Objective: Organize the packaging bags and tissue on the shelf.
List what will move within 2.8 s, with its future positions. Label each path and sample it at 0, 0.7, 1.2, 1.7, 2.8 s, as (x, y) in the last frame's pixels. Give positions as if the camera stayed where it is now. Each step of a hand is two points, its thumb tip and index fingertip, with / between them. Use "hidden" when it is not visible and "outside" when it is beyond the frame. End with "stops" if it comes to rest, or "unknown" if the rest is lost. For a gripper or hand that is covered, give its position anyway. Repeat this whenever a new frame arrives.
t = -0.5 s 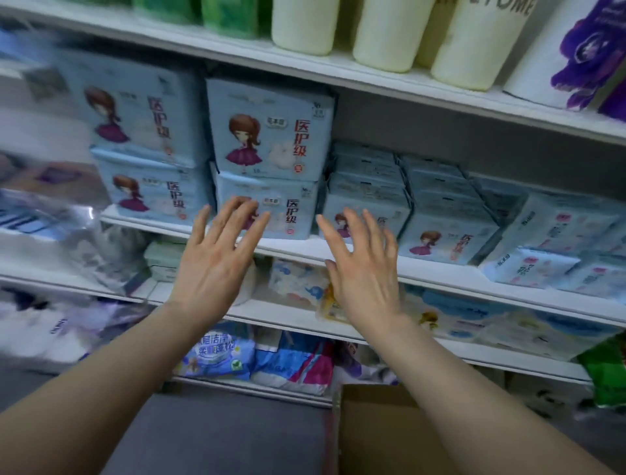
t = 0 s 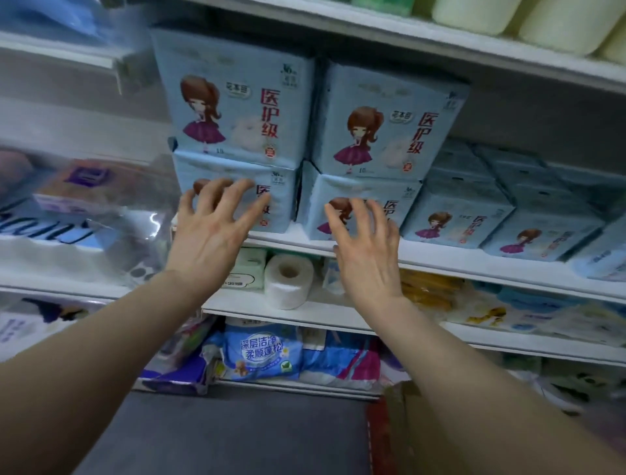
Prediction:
light blue sanitary pad pack with cartoon girl: (238, 194) (237, 180) stops
light blue sanitary pad pack with cartoon girl: (386, 125) (378, 120) (377, 121) (375, 124) (376, 117)
light blue sanitary pad pack with cartoon girl: (360, 208) (349, 198) stops
left hand: (226, 237)/(256, 192) (234, 223)/(257, 183) (232, 194)/(267, 150) (230, 203)/(216, 146) (241, 212)/(259, 160)
right hand: (350, 253)/(339, 209) (344, 252)/(327, 206) (354, 212)/(351, 168) (369, 210)/(401, 173) (347, 224)/(347, 171)

